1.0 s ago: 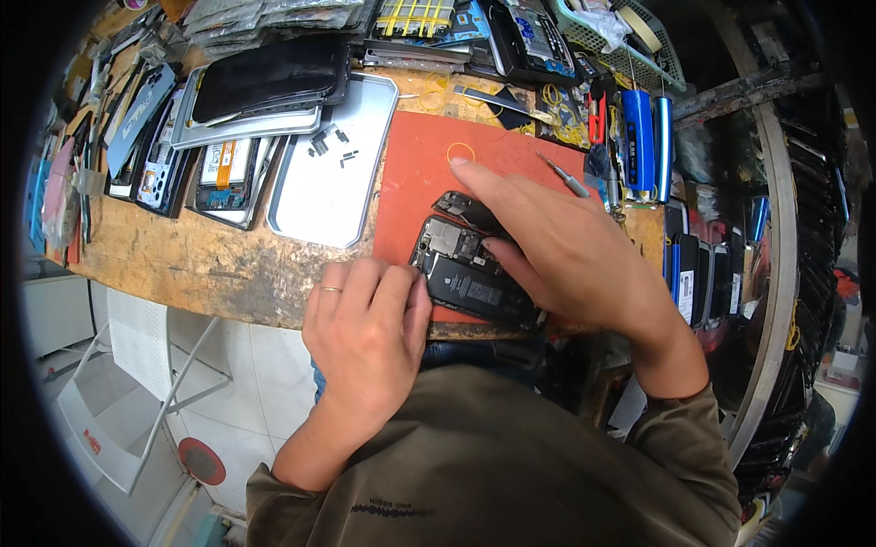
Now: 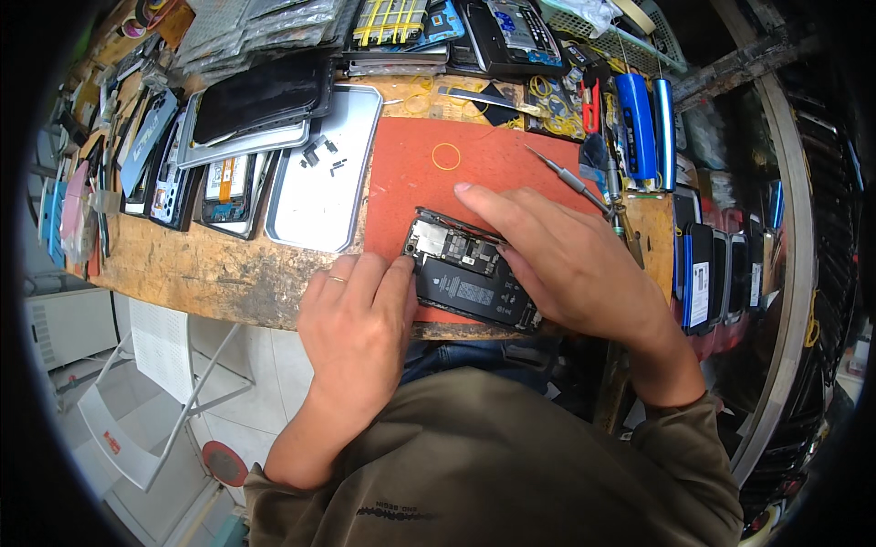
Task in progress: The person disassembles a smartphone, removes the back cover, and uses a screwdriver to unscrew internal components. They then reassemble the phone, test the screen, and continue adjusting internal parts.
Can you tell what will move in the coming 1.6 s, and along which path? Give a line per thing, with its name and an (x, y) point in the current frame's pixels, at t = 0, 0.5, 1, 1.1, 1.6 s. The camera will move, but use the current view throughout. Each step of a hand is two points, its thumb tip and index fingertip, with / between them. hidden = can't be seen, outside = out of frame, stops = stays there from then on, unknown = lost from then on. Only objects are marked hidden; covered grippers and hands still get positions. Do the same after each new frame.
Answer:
left hand: (404, 290)/(404, 262) (404, 287)/(402, 258) (389, 290)/(372, 251) (369, 297)/(358, 269) (352, 296)/(359, 280)
right hand: (517, 253)/(466, 188) (521, 248)/(471, 180) (524, 253)/(497, 193) (534, 256)/(516, 206) (539, 295)/(530, 243)

